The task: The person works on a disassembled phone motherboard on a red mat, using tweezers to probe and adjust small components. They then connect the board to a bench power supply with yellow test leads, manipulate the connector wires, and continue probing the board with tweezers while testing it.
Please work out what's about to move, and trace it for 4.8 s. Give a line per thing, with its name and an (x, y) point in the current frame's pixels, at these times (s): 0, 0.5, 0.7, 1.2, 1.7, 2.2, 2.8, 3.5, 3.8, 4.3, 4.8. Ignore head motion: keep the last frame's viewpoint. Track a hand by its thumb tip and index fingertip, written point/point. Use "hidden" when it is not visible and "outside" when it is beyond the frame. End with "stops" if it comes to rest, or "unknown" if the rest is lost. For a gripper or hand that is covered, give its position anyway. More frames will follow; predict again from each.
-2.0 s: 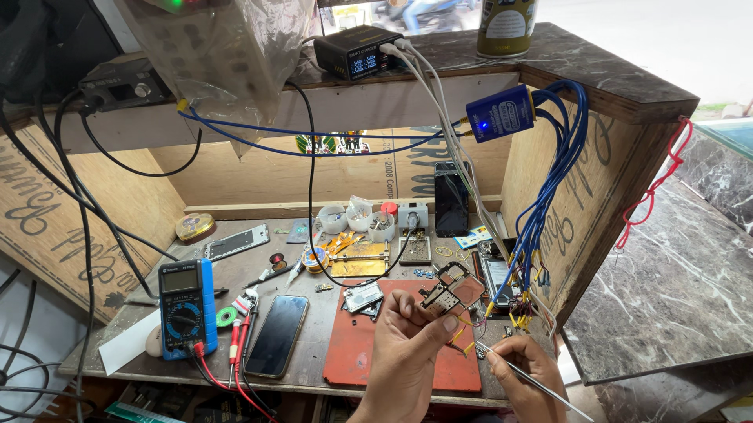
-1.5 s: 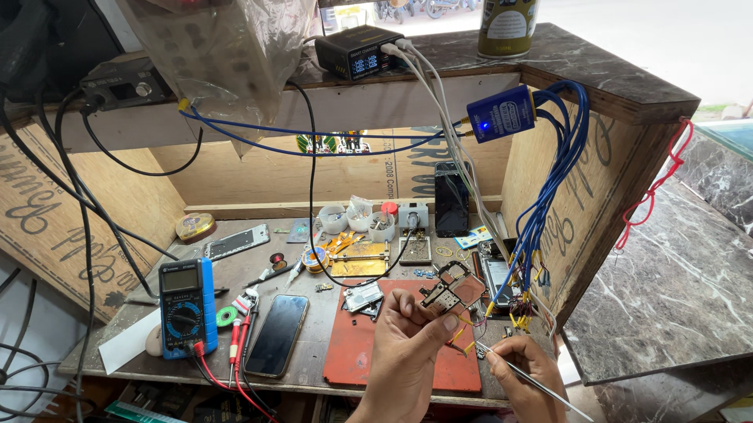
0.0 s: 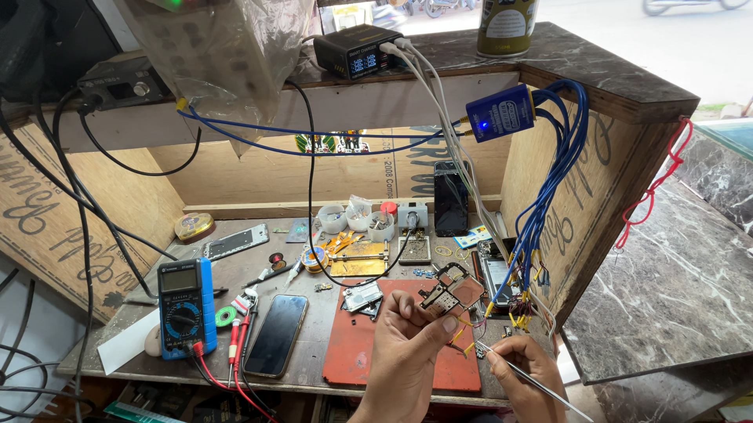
phone motherboard: (452, 291) (452, 290) (452, 290) (451, 290) (451, 293) (453, 294) (432, 344) (380, 311) (376, 305) (373, 322) (349, 355)
long metal tweezers: (534, 381) (534, 381) (534, 381) (534, 381) (534, 382) (532, 383) (528, 376) (470, 344) (423, 318) (424, 335) (398, 371)
left hand: (446, 320)/(413, 310) (447, 319)/(412, 309) (447, 319)/(412, 309) (446, 320)/(412, 309) (445, 323)/(430, 298) (434, 317)/(432, 303) (412, 352)/(416, 340) (368, 314)/(368, 299) (369, 313)/(368, 295) (371, 339)/(362, 309) (344, 371)/(334, 340)
right hand: (492, 357)/(496, 354) (492, 358)/(497, 354) (492, 358)/(497, 355) (491, 357)/(496, 354) (491, 359)/(496, 355) (492, 362)/(496, 358) (488, 355)/(494, 350) (439, 334)/(442, 323) (401, 315)/(403, 304) (401, 328)/(403, 317) (374, 363)/(374, 350)

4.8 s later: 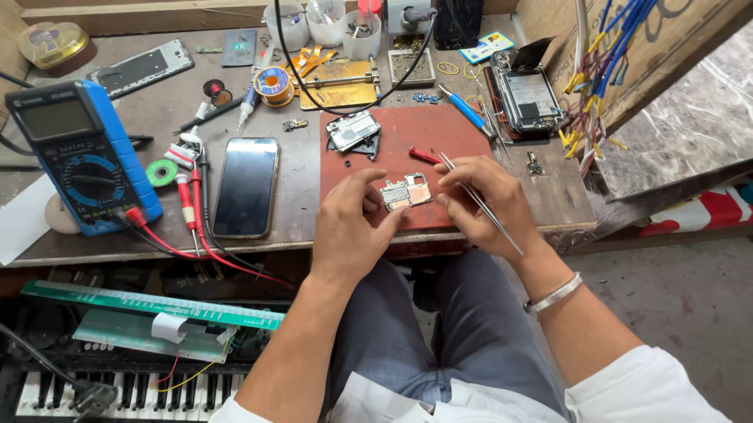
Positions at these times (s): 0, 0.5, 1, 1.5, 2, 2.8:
phone motherboard: (406, 193) (413, 172) (421, 144) (427, 124) (392, 135) (400, 148)
long metal tweezers: (481, 203) (469, 170) (479, 146) (483, 125) (463, 144) (451, 158)
left hand: (401, 212)/(383, 175) (402, 194)/(391, 158) (410, 162)/(402, 133) (420, 162)/(410, 126) (407, 164)/(373, 129) (396, 171)/(379, 123)
right hand: (443, 198)/(446, 181) (437, 188)/(435, 160) (438, 160)/(448, 140) (434, 146)/(447, 113) (417, 155)/(425, 132) (422, 164)/(426, 142)

